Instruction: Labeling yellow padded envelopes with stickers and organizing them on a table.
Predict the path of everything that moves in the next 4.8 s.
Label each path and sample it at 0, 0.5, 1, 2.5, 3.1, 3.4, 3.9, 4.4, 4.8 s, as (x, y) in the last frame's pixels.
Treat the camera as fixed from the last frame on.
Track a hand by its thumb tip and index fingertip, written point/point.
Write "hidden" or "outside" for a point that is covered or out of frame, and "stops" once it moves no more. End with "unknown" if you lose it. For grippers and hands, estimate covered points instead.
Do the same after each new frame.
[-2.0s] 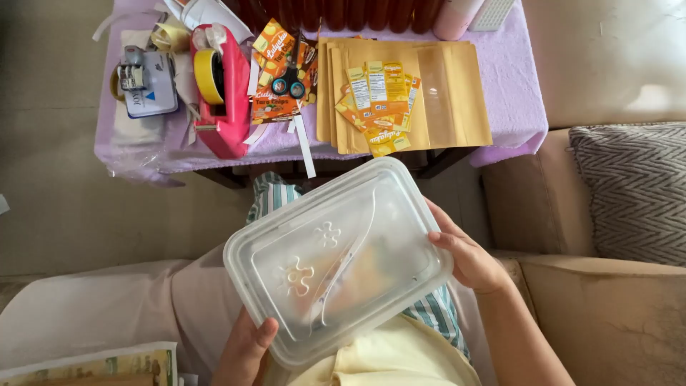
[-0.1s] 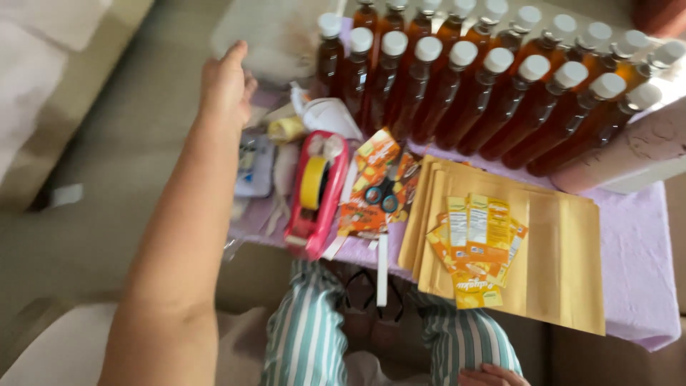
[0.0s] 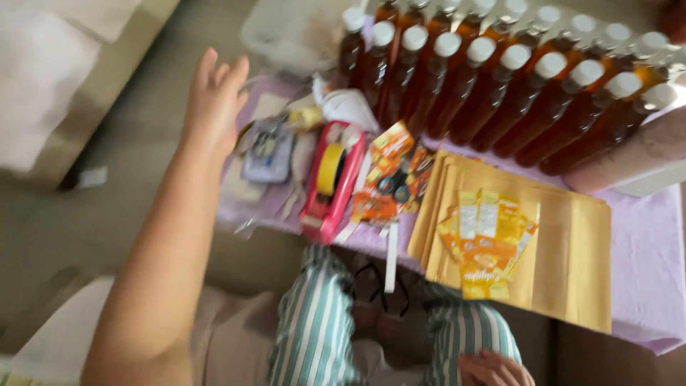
left hand: (244, 66)/(215, 56) outside outside (286, 385)/(269, 359) (298, 384)/(283, 359) (301, 385)/(287, 357) (295, 382)/(290, 374) outside outside
right hand: (468, 362)/(460, 357) (417, 366)/(416, 371) outside outside outside outside outside outside outside

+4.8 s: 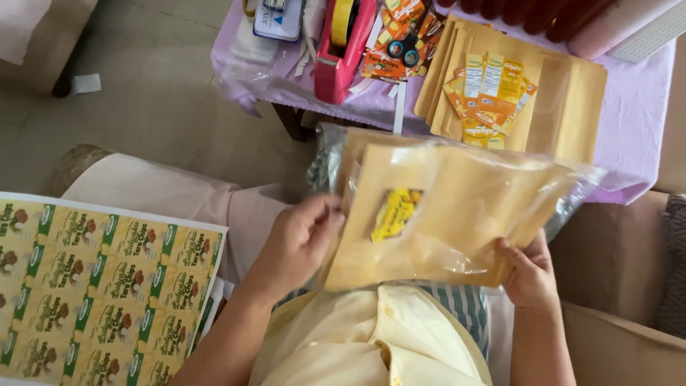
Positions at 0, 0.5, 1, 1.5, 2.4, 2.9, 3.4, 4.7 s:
clear plastic bag of envelopes with Raw Honey label: (445, 212) (502, 252) (502, 253) (505, 263) (498, 256) (503, 261) (502, 224) (416, 182)
few yellow window envelopes: hidden hidden hidden (392, 288) (372, 260) (369, 273) (374, 218) (390, 178)
left hand: (343, 220)/(345, 218) (367, 253)/(369, 244) (373, 242)/(366, 252) (357, 266)/(347, 268) (369, 278)/(362, 240) (362, 283)/(362, 267) (347, 225)/(334, 230) (280, 182)/(274, 168)
right hand: (503, 236)/(516, 218) (547, 247)/(549, 232) (551, 254)/(550, 234) (552, 252)/(559, 235) (553, 247)/(557, 235) (556, 238)/(559, 227) (553, 230)/(554, 220) (540, 207)/(537, 205)

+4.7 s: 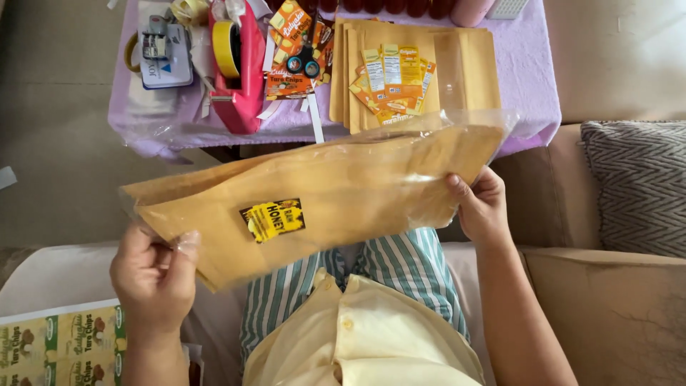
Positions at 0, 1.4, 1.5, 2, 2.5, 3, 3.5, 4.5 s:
clear plastic bag of envelopes with Raw Honey label: (327, 193) (468, 115) (431, 51) outside outside outside stops
few yellow window envelopes: (305, 195) (194, 255) (191, 253) (193, 217) (183, 200) (129, 221) (237, 179) (368, 189)
left hand: (189, 236)/(180, 223) (107, 284)/(85, 285) (103, 286)/(87, 284) (60, 221)/(53, 219) (42, 201)/(38, 200) (36, 293)/(26, 291) (107, 241)/(60, 207) (274, 192)/(262, 184)
right hand: (455, 179)/(453, 177) (569, 116)/(553, 122) (534, 41)/(516, 68) outside outside (256, 49)/(230, 96) (374, 156)/(362, 148) (455, 208)/(450, 193)

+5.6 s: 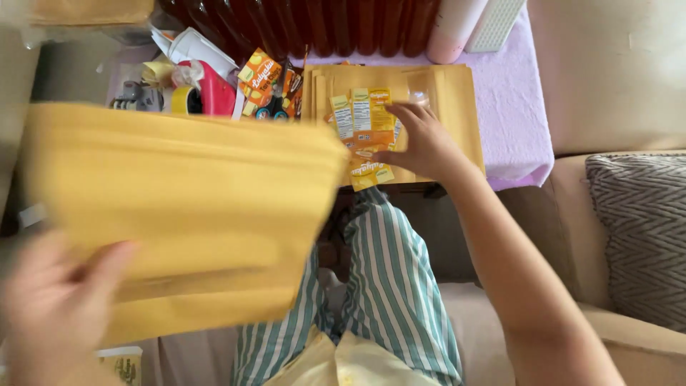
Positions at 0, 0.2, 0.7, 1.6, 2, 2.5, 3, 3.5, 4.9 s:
few yellow window envelopes: (188, 220) (117, 188) (122, 186) (161, 202) (163, 203) (174, 208) (201, 210) (212, 212) (393, 125)
bunch of yellow stickers: (364, 133) (364, 133) (360, 142) (354, 144) (358, 142) (361, 139) (358, 137) (360, 135) (390, 110)
left hand: (129, 247)/(101, 233) (5, 281)/(51, 253) (34, 260)/(46, 247) (106, 264)/(95, 260) (109, 259)/(96, 252) (124, 261)/(114, 253) (148, 261)/(139, 247) (143, 265)/(140, 243) (407, 148)/(380, 123)
right hand: (375, 159)/(388, 106) (355, 164)/(359, 80) (360, 170)/(360, 99) (370, 199)/(348, 116) (371, 191)/(348, 135) (345, 193)/(348, 114) (339, 180)/(346, 112) (370, 158)/(345, 120) (412, 135)/(397, 90)

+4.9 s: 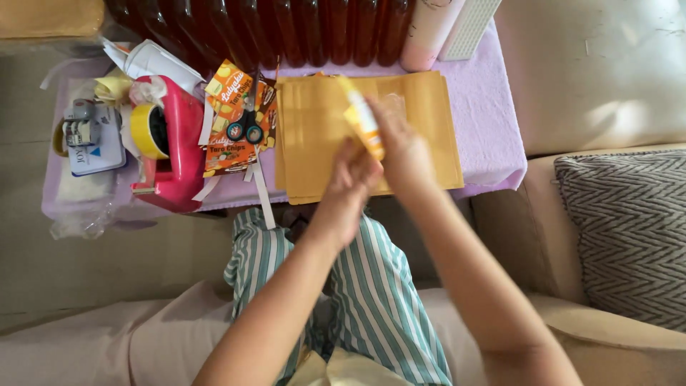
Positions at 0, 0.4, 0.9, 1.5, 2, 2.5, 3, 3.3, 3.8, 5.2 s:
few yellow window envelopes: (368, 136) (368, 136) (368, 136) (368, 136) (366, 130) (347, 136) (361, 158) (378, 182) (376, 211) (369, 213)
stack of yellow window envelopes: (368, 139) (368, 139) (368, 139) (368, 139) (366, 132) (346, 140) (360, 162) (378, 189) (377, 216) (363, 217)
bunch of yellow stickers: (362, 120) (335, 135) (337, 127) (276, 117) (315, 184) (322, 205) (335, 220) (342, 245) (349, 200) (265, 107)
left hand: (381, 160)/(353, 134) (331, 140)/(315, 129) (340, 152)/(331, 123) (290, 128)/(258, 114) (319, 191)/(304, 176) (328, 191)/(309, 178) (329, 192)/(313, 181) (315, 204)/(301, 185) (311, 194)/(317, 179) (290, 125)/(272, 103)
right hand: (385, 143)/(368, 99) (380, 153)/(389, 109) (367, 143)/(402, 105) (380, 120)/(400, 91) (415, 131)/(467, 92) (408, 146)/(431, 130) (417, 177)/(421, 157) (419, 259)/(422, 219) (431, 237)/(438, 201) (415, 248)/(439, 209)

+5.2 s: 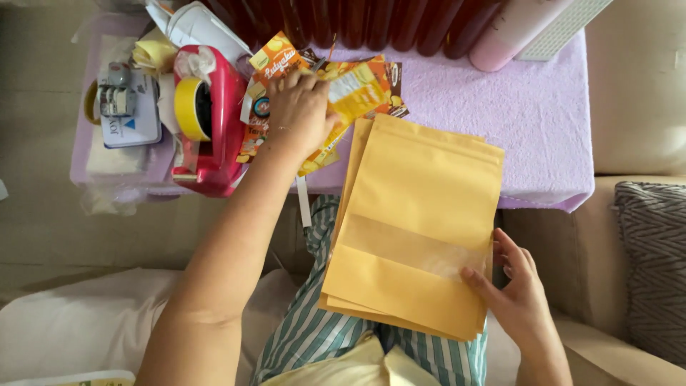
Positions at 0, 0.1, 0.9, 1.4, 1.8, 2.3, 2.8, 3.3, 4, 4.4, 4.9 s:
few yellow window envelopes: (416, 223) (415, 222) (413, 223) (412, 225) (410, 225) (409, 223) (408, 225) (413, 225) (415, 220) (414, 177) (424, 168)
stack of yellow window envelopes: (412, 228) (411, 228) (409, 228) (408, 230) (406, 229) (405, 228) (404, 229) (413, 233) (412, 224) (417, 187) (424, 182)
bunch of yellow stickers: (341, 107) (342, 108) (327, 109) stops
single yellow Taro Chips sticker: hidden hidden hidden hidden hidden (344, 78) (340, 78) (425, 224) (461, 256) (474, 189) (441, 225)
left hand: (340, 116)/(323, 89) (340, 122)/(324, 82) (289, 83)/(294, 64) (306, 120)/(319, 103) (317, 119)/(335, 92) (318, 112)/(316, 105) (319, 96)/(318, 81) (440, 265)/(430, 263) (361, 220)/(345, 172) (361, 186)/(347, 141) (424, 192)/(428, 185)
right hand: (468, 271)/(495, 229) (468, 269)/(493, 229) (464, 269)/(490, 230) (464, 270)/(490, 232) (464, 270)/(489, 232) (463, 270)/(487, 233) (462, 271)/(485, 232) (441, 237)/(449, 198) (483, 233)/(483, 241) (491, 170)/(494, 180) (425, 202)/(440, 187)

